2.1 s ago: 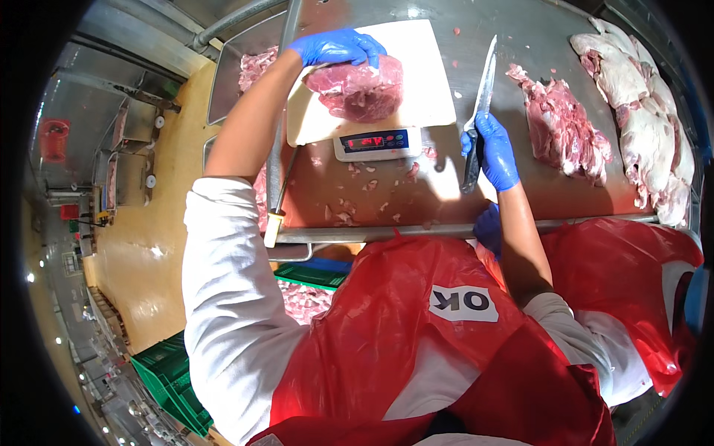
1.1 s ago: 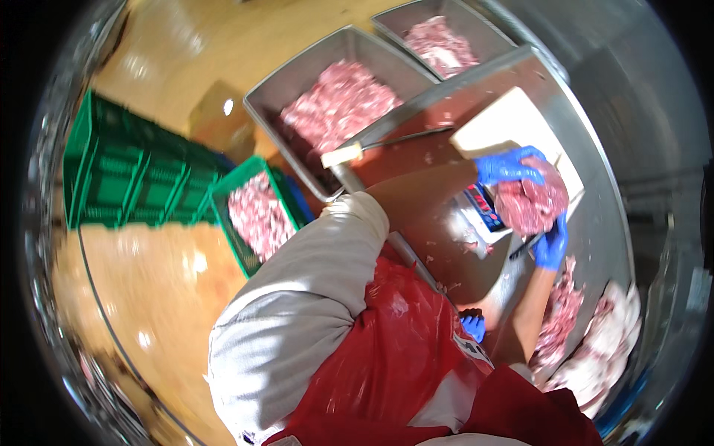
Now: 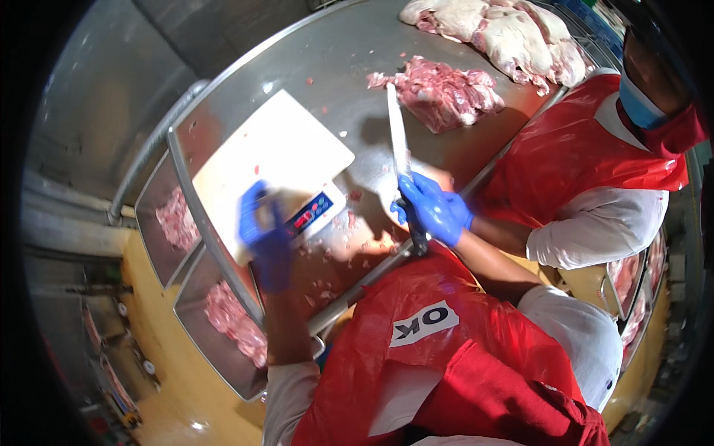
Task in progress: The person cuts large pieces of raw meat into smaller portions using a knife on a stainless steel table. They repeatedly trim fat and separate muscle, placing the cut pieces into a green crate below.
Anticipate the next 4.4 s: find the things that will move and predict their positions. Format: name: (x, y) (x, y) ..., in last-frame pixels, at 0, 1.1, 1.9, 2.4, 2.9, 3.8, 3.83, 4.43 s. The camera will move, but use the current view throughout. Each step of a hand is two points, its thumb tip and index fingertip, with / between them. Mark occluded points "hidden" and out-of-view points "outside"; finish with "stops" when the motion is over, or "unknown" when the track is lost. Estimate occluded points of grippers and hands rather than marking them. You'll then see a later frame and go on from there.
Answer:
black-handled knife: (403, 165) (488, 159) (496, 152) (498, 192) (470, 136) (408, 139) (402, 136) (427, 162)
large slab of red meat: (443, 94) (404, 92) (349, 70) (353, 80) (388, 107) (420, 145) (419, 145) (412, 154)
left hand: (272, 198)/(259, 185) (379, 88)/(376, 83) (363, 97)/(350, 89) (345, 103)/(337, 92) (402, 147)/(397, 133) (390, 133)/(385, 133) (390, 132)/(385, 132) (384, 165)/(369, 150)
right hand: (400, 181)/(396, 188) (485, 167)/(479, 173) (494, 163)/(490, 171) (499, 205)/(496, 216) (473, 145)/(475, 156) (412, 141)/(415, 144) (407, 140)/(410, 146) (430, 167)/(432, 174)

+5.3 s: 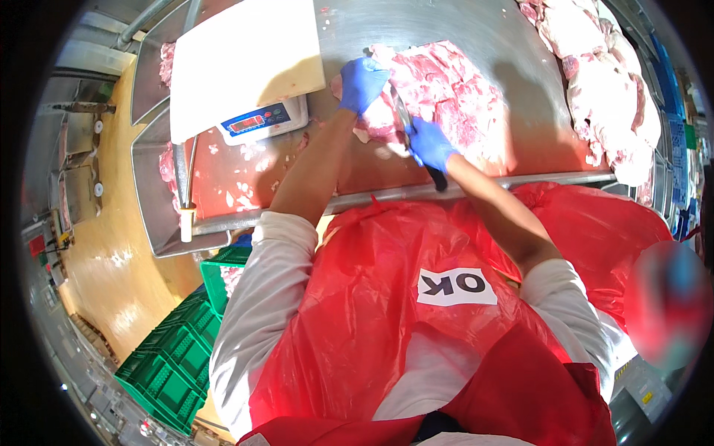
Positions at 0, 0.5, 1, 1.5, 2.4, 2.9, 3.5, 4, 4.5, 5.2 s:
black-handled knife: (408, 127) (439, 156) (424, 110) (419, 117) (439, 109) (455, 100) (465, 122) stops
large slab of red meat: (433, 98) (425, 102) (432, 98) (424, 83) (415, 86) (421, 80) stops
left hand: (386, 71)/(382, 75) (356, 100)/(348, 94) (398, 137)/(398, 123) (400, 129)/(402, 123) (372, 101)/(359, 60) (379, 92)/(363, 62) (384, 52)/(381, 48) (529, 331)/(554, 311) (516, 425)/(541, 405) (512, 421)/(534, 416)
right hand: (405, 118)/(408, 121) (449, 162)/(451, 161) (427, 121)/(430, 120) (429, 127)/(429, 124) (436, 120)/(437, 123) (453, 111)/(453, 113) (460, 133)/(458, 139) stops

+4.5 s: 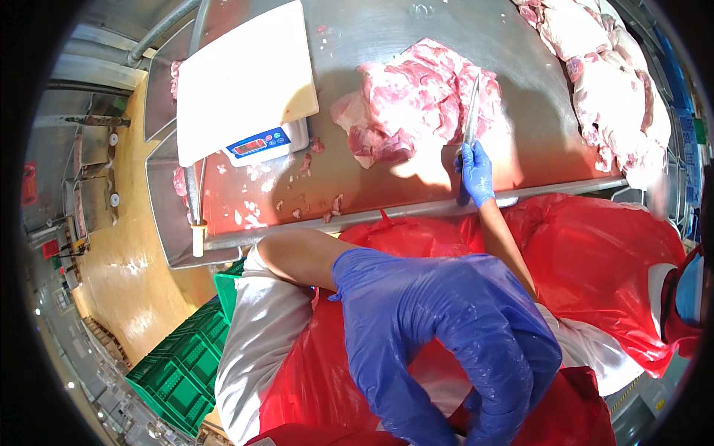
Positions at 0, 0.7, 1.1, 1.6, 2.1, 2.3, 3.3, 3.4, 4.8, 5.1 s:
black-handled knife: (470, 134) (466, 134) (459, 129) (439, 134) (399, 92) (403, 141) (398, 130) (382, 111) (445, 150) (445, 148)
large slab of red meat: (419, 100) (419, 100) (419, 100) (420, 101) (437, 98) (434, 101) (433, 108) stops
left hand: outside/(472, 442) outside (461, 431)/(485, 437) (368, 63)/(365, 62) (375, 85)/(371, 80) (371, 84)/(369, 81) (368, 98)/(364, 97) (366, 98)/(363, 101) (359, 131)/(353, 131) (382, 154)/(372, 137)
right hand: (464, 145)/(460, 152) (462, 144)/(458, 150) (455, 142)/(452, 147) (436, 145)/(434, 152) (399, 98)/(402, 104) (401, 131)/(406, 129) (393, 132)/(401, 131) (376, 125)/(384, 121) (451, 160)/(451, 156) (456, 161)/(459, 157)

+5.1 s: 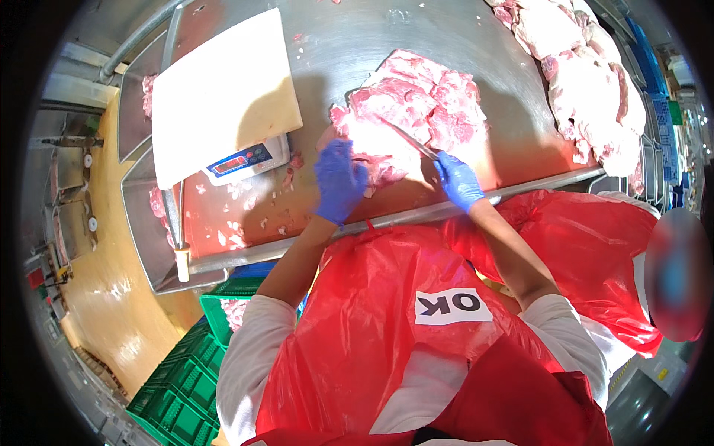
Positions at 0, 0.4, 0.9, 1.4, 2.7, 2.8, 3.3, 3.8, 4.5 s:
black-handled knife: (427, 153) (405, 144) (428, 170) (385, 151) (367, 141) (400, 172) (365, 139) (383, 120) (407, 97)
large slab of red meat: (415, 114) (414, 111) (419, 110) (419, 110) (419, 110) (419, 110) (419, 110) (419, 110) (444, 85)
smaller fat-covered piece of meat: hidden hidden (350, 149) (354, 159) (360, 167) (361, 169) (360, 173) (368, 152) (383, 102)
left hand: (365, 164)/(354, 147) (382, 170)/(380, 165) (360, 174)/(357, 166) (336, 125)/(327, 123) (333, 126)/(331, 131) (328, 128)/(327, 134) (333, 151)/(335, 159) (341, 132)/(344, 121) (332, 64)/(349, 66)
right hand: (438, 166)/(441, 161) (414, 155)/(415, 150) (442, 183)/(443, 181) (397, 163)/(399, 158) (380, 154)/(382, 153) (410, 181)/(411, 174) (368, 144)/(372, 145) (406, 161)/(402, 158) (409, 111)/(411, 111)

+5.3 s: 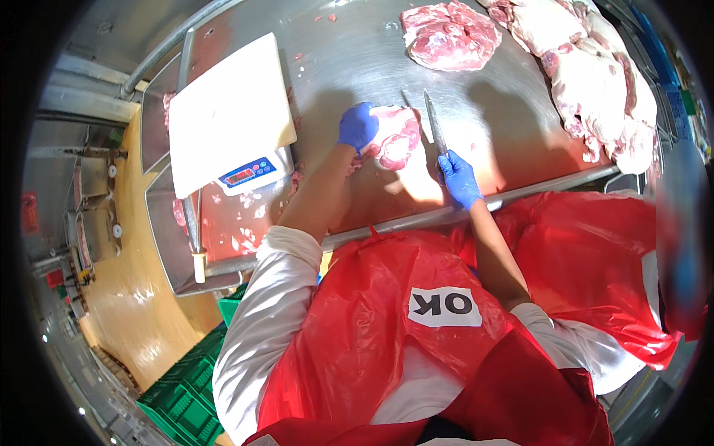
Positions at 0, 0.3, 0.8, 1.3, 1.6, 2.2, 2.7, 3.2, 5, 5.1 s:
black-handled knife: (440, 143) (443, 147) (453, 150) (440, 151) (446, 150) (452, 153) (427, 138) (398, 139) (444, 147) (414, 146)
smaller fat-covered piece of meat: (388, 136) (393, 134) (384, 125) (390, 126) (389, 101) (385, 112) (386, 113) (385, 114) stops
left hand: (373, 120)/(373, 110) (378, 98)/(383, 97) (389, 169)/(389, 163) (375, 118)/(374, 104) (382, 72)/(384, 64) (372, 169)/(373, 154) (365, 125)/(353, 119) (365, 132)/(358, 133) (355, 143)/(357, 153) (353, 141)/(349, 149)
right hand: (439, 157)/(440, 168) (443, 159)/(442, 170) (451, 160)/(450, 172) (440, 163)/(439, 174) (445, 161)/(444, 171) (449, 164)/(447, 176) (429, 152)/(431, 154) (406, 149)/(409, 146) (456, 159)/(455, 155) (426, 156)/(427, 153)

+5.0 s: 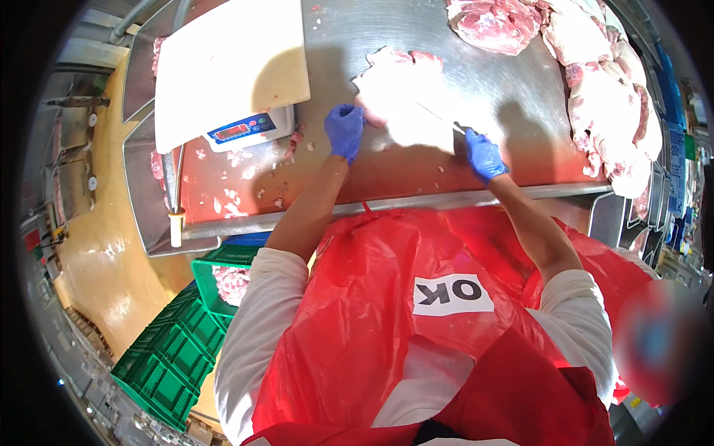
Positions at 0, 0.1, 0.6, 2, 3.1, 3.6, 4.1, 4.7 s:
black-handled knife: (454, 126) (425, 119) (389, 94) (373, 98) (438, 167) (442, 127) (455, 87) (459, 135)
smaller fat-covered piece of meat: (398, 89) (397, 84) (402, 80) (400, 83) (395, 97) (395, 97) (395, 97) (416, 113)
pale fat trimming: hidden hidden hidden (362, 114) (391, 57) (328, 169) (216, 314) hidden
left hand: (362, 105)/(363, 116) (360, 103)/(354, 110) (373, 98)/(367, 103) (358, 116)/(362, 117) (378, 58)/(385, 66) (337, 170)/(338, 171) (230, 314)/(225, 318) (411, 103)/(410, 89)
right hand: (465, 141)/(464, 136) (436, 132)/(436, 129) (396, 108)/(397, 102) (385, 112)/(384, 107) (443, 174)/(450, 181) (444, 131)/(442, 133) (452, 79)/(456, 88) (459, 146)/(451, 151)

